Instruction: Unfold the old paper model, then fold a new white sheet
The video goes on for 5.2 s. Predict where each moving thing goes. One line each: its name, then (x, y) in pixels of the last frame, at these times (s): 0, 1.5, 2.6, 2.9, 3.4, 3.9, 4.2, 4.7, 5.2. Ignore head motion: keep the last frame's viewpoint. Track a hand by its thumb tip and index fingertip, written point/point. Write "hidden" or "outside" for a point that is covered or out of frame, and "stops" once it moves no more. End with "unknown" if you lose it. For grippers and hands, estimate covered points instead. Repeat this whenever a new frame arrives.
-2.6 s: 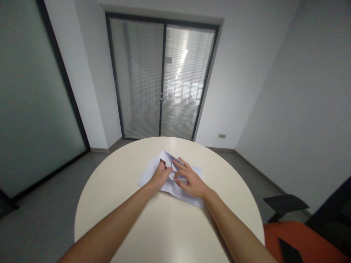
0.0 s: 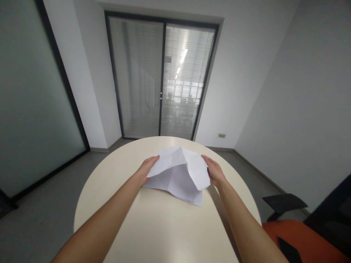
creased white paper sheet: (179, 164) (172, 178) (173, 177) (175, 175) (173, 176) (171, 177) (161, 174) (155, 166) (139, 154)
stack of white paper: (173, 183) (173, 183) (173, 183) (173, 183) (173, 183) (172, 185) (160, 180) (153, 171) (137, 158)
left hand: (161, 157)/(162, 159) (150, 167)/(151, 160) (150, 166)/(152, 161) (151, 165)/(153, 159) (172, 177)/(169, 167) (174, 180)/(175, 179) (174, 179)/(165, 174) (176, 187)/(182, 178) (145, 169)/(155, 168)
right hand: (203, 156)/(201, 156) (199, 191)/(188, 178) (193, 173)/(189, 168) (171, 191)/(167, 176) (176, 185)/(173, 172) (191, 176)/(192, 170) (187, 179)/(187, 176) (185, 177)/(182, 176) (187, 178)/(184, 176)

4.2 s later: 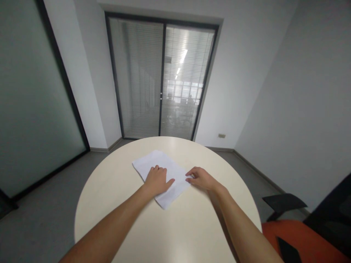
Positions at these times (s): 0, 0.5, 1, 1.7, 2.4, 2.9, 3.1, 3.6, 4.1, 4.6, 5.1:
creased white paper sheet: (162, 175) (156, 167) (141, 156) (134, 154) stops
stack of white paper: (162, 180) (155, 172) (141, 160) (133, 158) stops
left hand: (174, 179)/(166, 175) (176, 187)/(182, 178) (147, 170)/(156, 169) (169, 171)/(172, 169) unknown
right hand: (187, 179)/(187, 176) (184, 177)/(182, 176) (187, 178)/(184, 177) (183, 171)/(182, 172) (179, 175)/(181, 165) unknown

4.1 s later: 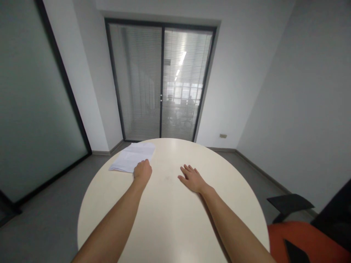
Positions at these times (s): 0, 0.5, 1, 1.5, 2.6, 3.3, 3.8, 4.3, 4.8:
creased white paper sheet: (134, 157) (133, 157) (133, 156) (138, 153) (187, 185) (183, 185) (177, 181) (176, 177) (174, 177)
left hand: (147, 165)/(147, 165) (147, 164)/(145, 165) (145, 165)/(145, 165) (153, 159)/(153, 159) (175, 181)/(174, 170) (176, 180)/(173, 170) (168, 174)/(165, 167) (169, 174)/(162, 165) (166, 173)/(160, 164)

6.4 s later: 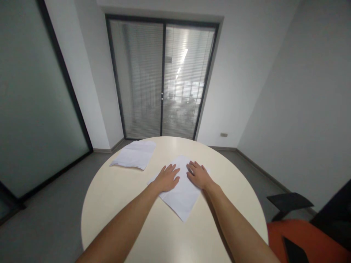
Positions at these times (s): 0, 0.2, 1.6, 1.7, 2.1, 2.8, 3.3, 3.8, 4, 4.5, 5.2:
creased white paper sheet: (182, 183) (183, 184) (178, 176) (179, 176) (179, 179) (182, 179) (181, 178) (180, 174) (180, 174) (181, 171) (185, 159)
left hand: (179, 178)/(180, 170) (181, 180)/(181, 170) (175, 172)/(172, 164) (175, 172)/(172, 165) (172, 171)/(171, 168) (172, 172)/(172, 166) (171, 171)/(171, 165) (163, 165)/(162, 159) (162, 163)/(161, 158) (166, 160)/(164, 160) (166, 155)/(166, 154)
right hand: (187, 173)/(186, 165) (182, 173)/(181, 166) (179, 178)/(183, 166) (181, 177)/(186, 165) (189, 168)/(190, 165) (196, 166)/(199, 164) (197, 167)/(197, 167) (196, 166)/(196, 167) (196, 166)/(197, 166) (197, 163)/(198, 163) (203, 158)/(202, 153)

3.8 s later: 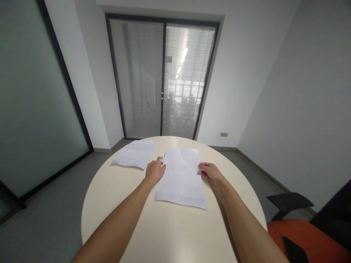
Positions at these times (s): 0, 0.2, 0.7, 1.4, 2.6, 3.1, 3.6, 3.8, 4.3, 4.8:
creased white paper sheet: (182, 175) (182, 174) (182, 172) (187, 160) (181, 163) stops
left hand: (164, 165)/(163, 159) (163, 164)/(162, 158) (167, 160)/(165, 160) (167, 155)/(167, 154) (163, 168)/(161, 169) stops
right hand: (198, 166)/(198, 167) (197, 166)/(198, 167) (199, 164)/(200, 163) (206, 158)/(204, 154) (198, 170)/(199, 174) (198, 167)/(202, 173) (199, 167)/(201, 172) (199, 167)/(200, 171) (199, 168)/(200, 171) (199, 168)/(197, 168)

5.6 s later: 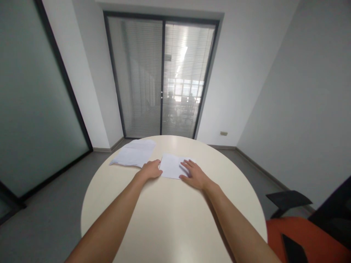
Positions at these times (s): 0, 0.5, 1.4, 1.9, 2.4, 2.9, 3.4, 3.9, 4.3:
creased white paper sheet: (177, 167) (177, 173) (175, 174) (177, 174) (178, 175) (179, 175) (177, 174) (178, 169) (180, 169)
left hand: (161, 171)/(160, 162) (175, 178)/(178, 168) (169, 171)/(169, 163) (176, 176)/(177, 167) (179, 177)/(179, 167) (179, 176)/(176, 167) (175, 172)/(175, 165) (178, 174)/(176, 166) (177, 174)/(176, 167)
right hand: (182, 177)/(182, 164) (177, 181)/(176, 169) (178, 177)/(181, 166) (179, 175)/(180, 165) (180, 173)/(178, 165) (182, 172)/(183, 164) (178, 175)/(180, 165) (180, 175)/(179, 166) (182, 176)/(184, 165)

